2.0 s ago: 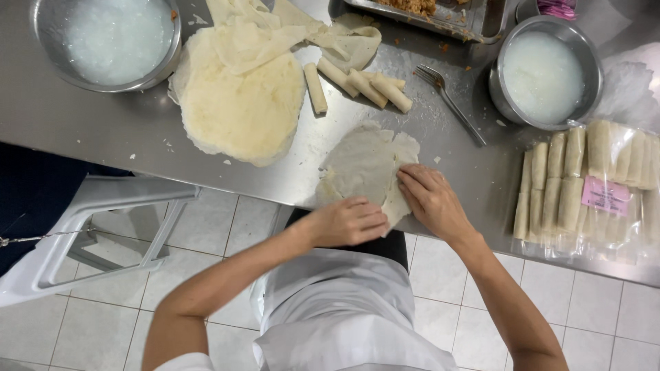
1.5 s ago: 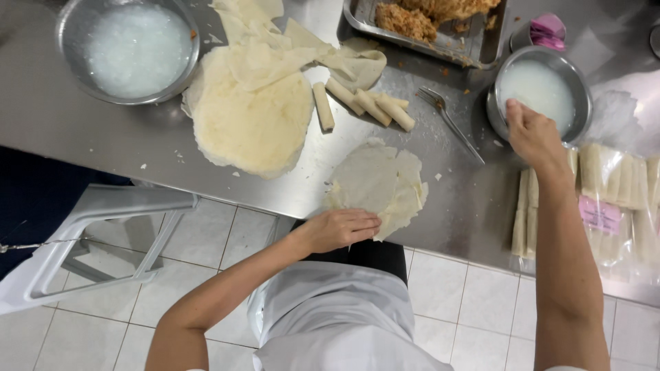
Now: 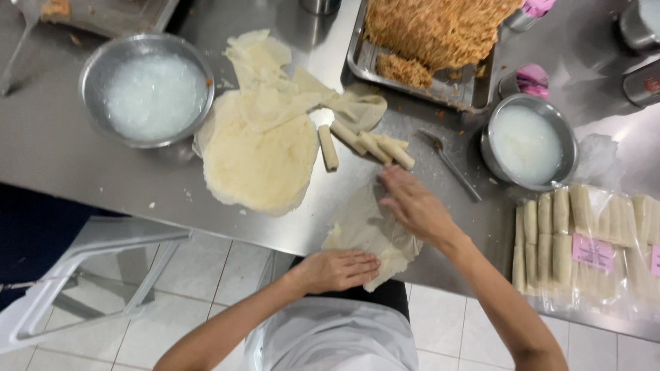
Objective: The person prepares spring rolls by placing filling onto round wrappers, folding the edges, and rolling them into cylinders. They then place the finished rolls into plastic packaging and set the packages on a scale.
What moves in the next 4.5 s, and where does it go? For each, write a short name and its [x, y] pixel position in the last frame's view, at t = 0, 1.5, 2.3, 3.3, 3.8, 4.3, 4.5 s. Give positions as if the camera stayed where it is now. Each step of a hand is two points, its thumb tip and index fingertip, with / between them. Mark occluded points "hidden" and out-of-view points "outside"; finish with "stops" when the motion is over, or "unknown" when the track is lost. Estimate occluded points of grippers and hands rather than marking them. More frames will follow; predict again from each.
spring roll wrapper, made into a roll: [373, 235] [376, 236] [376, 234] [385, 222] [379, 220] [383, 222] [375, 218]
metal fork: [450, 164] [457, 85] [417, 257] [456, 133] stops
portion of orange filling: hidden [423, 78] [374, 248] hidden hidden hidden hidden
left hand: [369, 281]/[378, 275] [363, 269]/[367, 273] [366, 271]/[362, 273] [385, 243]/[383, 239] [377, 251]/[375, 243] [379, 243]/[386, 241] [378, 247]/[384, 231]
right hand: [381, 202]/[382, 172] [455, 91]/[444, 85] [431, 266]/[421, 259] [426, 225]/[421, 228] [385, 254]/[378, 241] [412, 255]/[407, 241] [397, 249]/[386, 237]

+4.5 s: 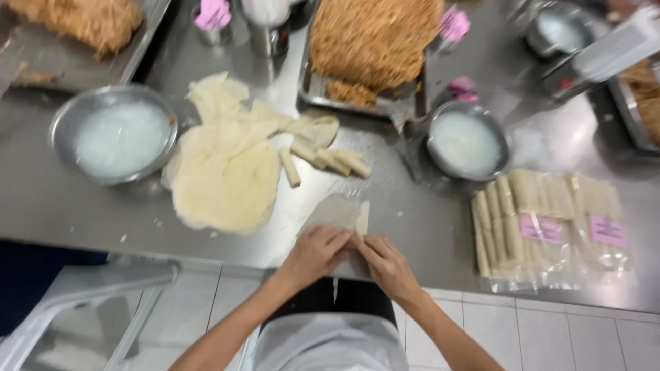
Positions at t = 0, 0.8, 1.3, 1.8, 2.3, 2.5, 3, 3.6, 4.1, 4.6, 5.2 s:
spring roll wrapper, made into a roll: [340, 225] [344, 223] [346, 223] [346, 220] [347, 216] [346, 216] [346, 210] [345, 216] [343, 203] [411, 198] [346, 220]
spring roll: [354, 163] [354, 163] [354, 163] [354, 163] [354, 163] [354, 163] [354, 163] [354, 163] [354, 163] [365, 194] [335, 227]
left hand: [347, 252]/[350, 236] [348, 252]/[354, 236] [346, 254]/[357, 242] [344, 249]/[351, 238] [340, 231]/[340, 231] [342, 227]/[341, 217] [345, 209]/[343, 208] [343, 222]/[342, 214] [329, 158]/[322, 145] [370, 200]/[355, 174] [332, 223]/[328, 203]
right hand: [365, 251]/[353, 241] [436, 141]/[441, 165] [362, 224]/[351, 206] [357, 245]/[348, 227] [359, 232]/[353, 226] [356, 231]/[350, 222] [357, 210]/[351, 205] [355, 222]/[348, 213] [350, 210]/[344, 190] [412, 209]/[418, 188] [350, 220]/[348, 201]

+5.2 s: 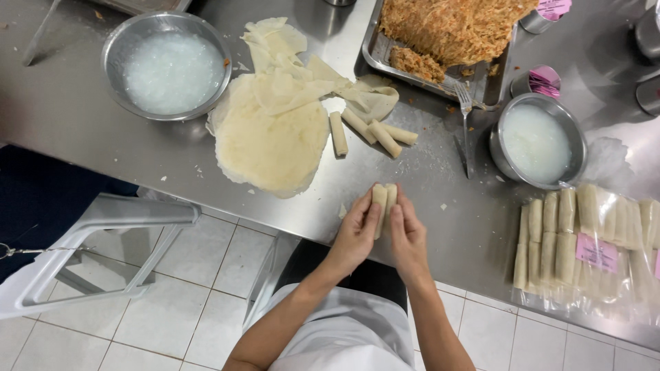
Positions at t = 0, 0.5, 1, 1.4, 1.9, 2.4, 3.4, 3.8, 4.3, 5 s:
spring roll wrapper, made into a roll: [391, 204] [342, 196] [324, 193] [314, 186] [316, 187] [309, 208] [303, 207] [316, 206] [365, 225] [557, 302]
spring roll: [378, 209] [327, 196] [310, 197] [300, 190] [303, 193] [298, 217] [291, 214] [303, 213] [352, 231] [543, 293]
spring roll: [385, 139] [367, 161] [336, 192] [327, 184] [327, 183] [319, 201] [313, 203] [326, 202] [380, 223] [578, 315]
spring roll: [338, 134] [338, 134] [338, 134] [336, 173] [338, 178] [328, 194] [323, 198] [336, 197] [393, 219] [589, 321]
spring roll: [399, 134] [399, 134] [399, 134] [399, 134] [399, 134] [392, 132] [337, 191] [349, 188] [401, 209] [570, 314]
spring roll: [358, 126] [358, 126] [358, 126] [358, 126] [358, 126] [358, 126] [357, 122] [354, 180] [428, 215] [624, 338]
left hand: [377, 204]/[375, 182] [339, 199]/[315, 174] [334, 200]/[301, 174] [323, 190]/[292, 167] [325, 191]/[293, 170] [316, 182]/[318, 178] [322, 177]/[318, 185] [337, 179]/[331, 185] [412, 219]/[407, 208] [605, 325]/[612, 297]
right hand: [397, 205]/[396, 184] [363, 166]/[361, 157] [345, 166]/[334, 162] [339, 185]/[336, 168] [336, 196]/[343, 167] [380, 141]/[378, 130] [349, 129]/[359, 113] [350, 179]/[346, 162] [425, 230]/[440, 207] [495, 292]/[613, 353]

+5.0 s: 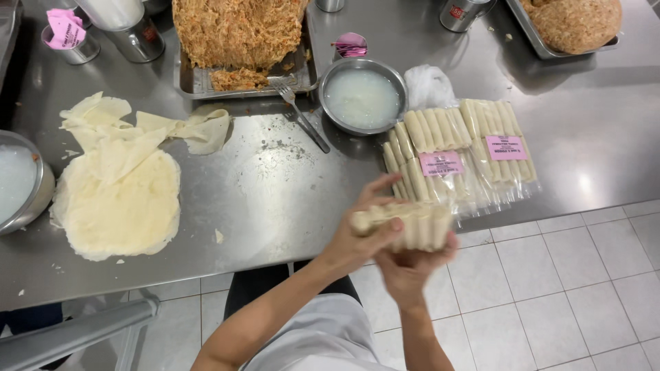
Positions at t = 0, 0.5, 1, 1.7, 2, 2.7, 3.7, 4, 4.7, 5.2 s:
spring roll wrapper, made into a roll: [390, 225] [523, 259] [357, 238] [284, 249] [281, 251] [276, 230] hidden hidden hidden hidden
spring roll: [369, 224] [510, 267] [349, 248] [276, 257] [274, 258] [268, 237] hidden hidden hidden hidden
spring roll: [407, 227] [533, 253] [364, 230] [290, 243] [289, 245] [284, 225] hidden hidden hidden hidden
spring roll: [422, 227] [541, 250] [367, 223] [291, 238] [290, 241] [284, 221] hidden hidden hidden hidden
spring roll: [434, 227] [552, 247] [374, 217] [299, 233] [297, 234] [292, 217] hidden hidden hidden hidden
spring roll: [444, 227] [562, 245] [380, 212] [306, 228] [303, 229] [299, 213] hidden hidden hidden hidden
clear plastic bag of spring rolls: [443, 153] [433, 159] [242, 190] [249, 194] [245, 195] [257, 196] [252, 200] [254, 199] [244, 192] [260, 203]
left hand: [406, 225]/[413, 199] [459, 143]/[455, 146] [242, 210]/[263, 201] [249, 248]/[249, 244] [240, 251]/[248, 257] [225, 200]/[214, 185] [266, 249]/[275, 240] [288, 216]/[294, 204] [248, 234]/[237, 218] [263, 242]/[251, 230]
right hand: [365, 241]/[451, 243] [515, 276]/[559, 261] [374, 251]/[387, 211] [296, 258]/[312, 226] [295, 259]/[312, 226] [288, 239]/[305, 213] [285, 235]/[299, 193] [315, 224]/[312, 221] [376, 64]/[373, 62] [349, 42]/[349, 42]

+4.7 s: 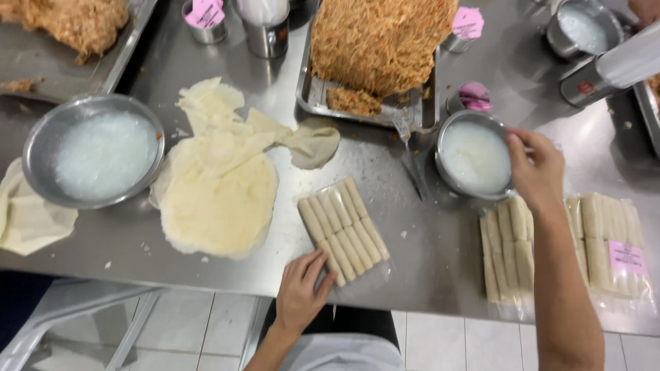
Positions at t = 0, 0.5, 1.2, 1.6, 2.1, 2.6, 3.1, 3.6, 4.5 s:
clear plastic bag of spring rolls: [344, 232] [343, 237] [345, 237] [333, 250] [333, 250] [344, 246] [344, 243] [347, 246] [580, 239]
pink paper label: hidden [466, 100] [482, 91] [347, 234] [395, 254] [371, 267] [356, 245] [353, 247] [593, 240]
left hand: [335, 273]/[327, 254] [333, 277]/[324, 261] [335, 273]/[327, 258] [338, 247]/[330, 224] [373, 323]/[348, 258] [375, 294]/[367, 304] [380, 307]/[378, 290] [326, 265]/[322, 243] [330, 253]/[320, 245]
right hand: [512, 138]/[507, 133] [467, 95]/[464, 94] [498, 82]/[501, 82] [358, 263]/[351, 259] [401, 267]/[399, 268] [380, 284]/[376, 299] [362, 255]/[363, 270] [384, 276]/[379, 264] outside/[630, 290]

